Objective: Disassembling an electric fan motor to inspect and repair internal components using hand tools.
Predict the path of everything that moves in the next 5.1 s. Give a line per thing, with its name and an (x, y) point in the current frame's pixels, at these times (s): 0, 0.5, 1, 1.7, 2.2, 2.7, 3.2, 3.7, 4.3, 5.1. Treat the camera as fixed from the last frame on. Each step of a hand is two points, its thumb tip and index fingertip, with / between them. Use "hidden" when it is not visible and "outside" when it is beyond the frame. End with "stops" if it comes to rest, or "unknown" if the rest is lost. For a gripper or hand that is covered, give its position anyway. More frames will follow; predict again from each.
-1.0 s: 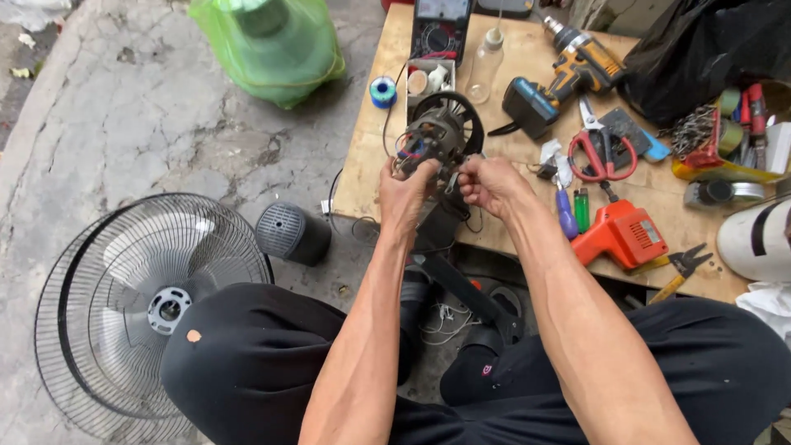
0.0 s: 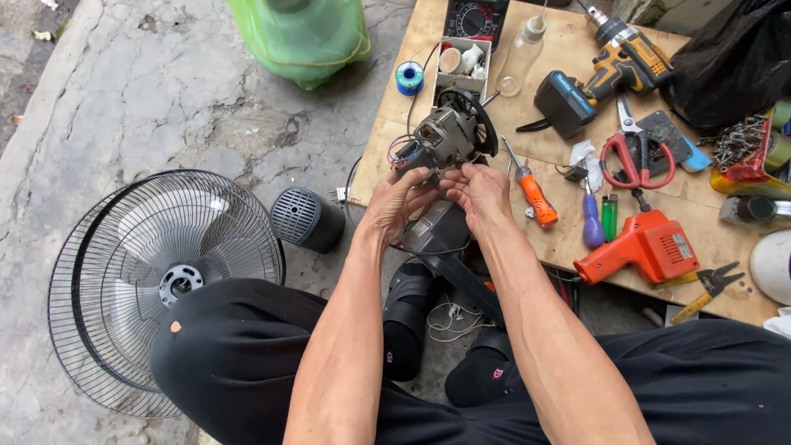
dark grey fan body with exposed motor: (445, 215) (444, 214) (456, 205) (464, 206) (457, 213) (452, 210) (443, 189) (401, 205) (391, 225) (431, 220)
left hand: (430, 170)/(422, 163) (428, 168)/(423, 163) (428, 153)/(421, 161) (437, 191)/(379, 137) (433, 194)/(398, 156) (426, 192)/(395, 162) (421, 183)/(409, 197) (427, 193)/(422, 203) (388, 237)/(388, 241) (410, 202)/(413, 199)
right hand: (464, 165)/(458, 167) (463, 163)/(459, 163) (498, 209)/(498, 211) (476, 246)/(477, 249) (470, 248)/(465, 247) (463, 250)/(462, 250) (471, 210)/(464, 211) (441, 204)/(434, 201) (435, 191)/(434, 188) (493, 209)/(492, 210)

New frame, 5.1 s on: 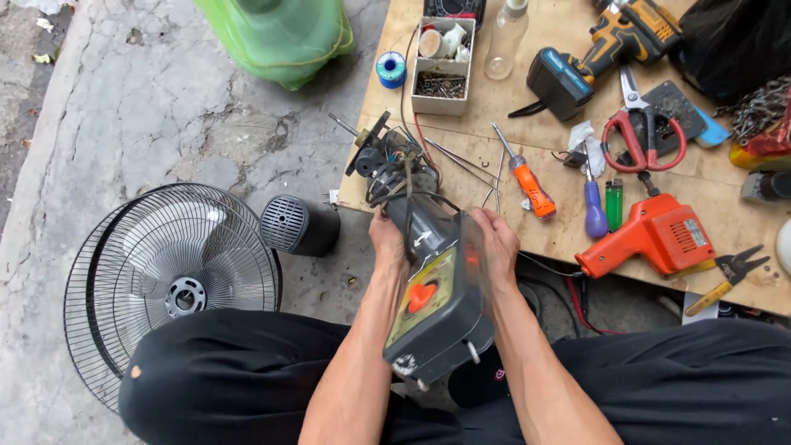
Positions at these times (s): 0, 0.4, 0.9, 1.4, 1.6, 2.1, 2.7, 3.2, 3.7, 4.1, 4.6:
dark grey fan body with exposed motor: (420, 225) (436, 206) (476, 128) (494, 101) (498, 97) (499, 91) (496, 91) (491, 91) (487, 93) (486, 94) (479, 94)
left hand: (399, 206)/(401, 202) (404, 199)/(405, 193) (423, 164)/(417, 160) (429, 153)/(427, 154) (432, 151)/(427, 153) (434, 109)/(373, 130) (435, 118)/(369, 126) (429, 121)/(365, 127) (422, 122)/(363, 131) (420, 124)/(362, 131) (385, 132)/(363, 136)
right hand: (482, 211)/(482, 211) (442, 289)/(432, 278) (462, 205)/(463, 198) (487, 167)/(489, 168) (488, 172)/(491, 170) (458, 123)/(454, 117) (454, 120)/(446, 119) (447, 124)/(446, 122) (444, 121)/(448, 126) (442, 116)/(447, 123) (446, 124)/(445, 128)

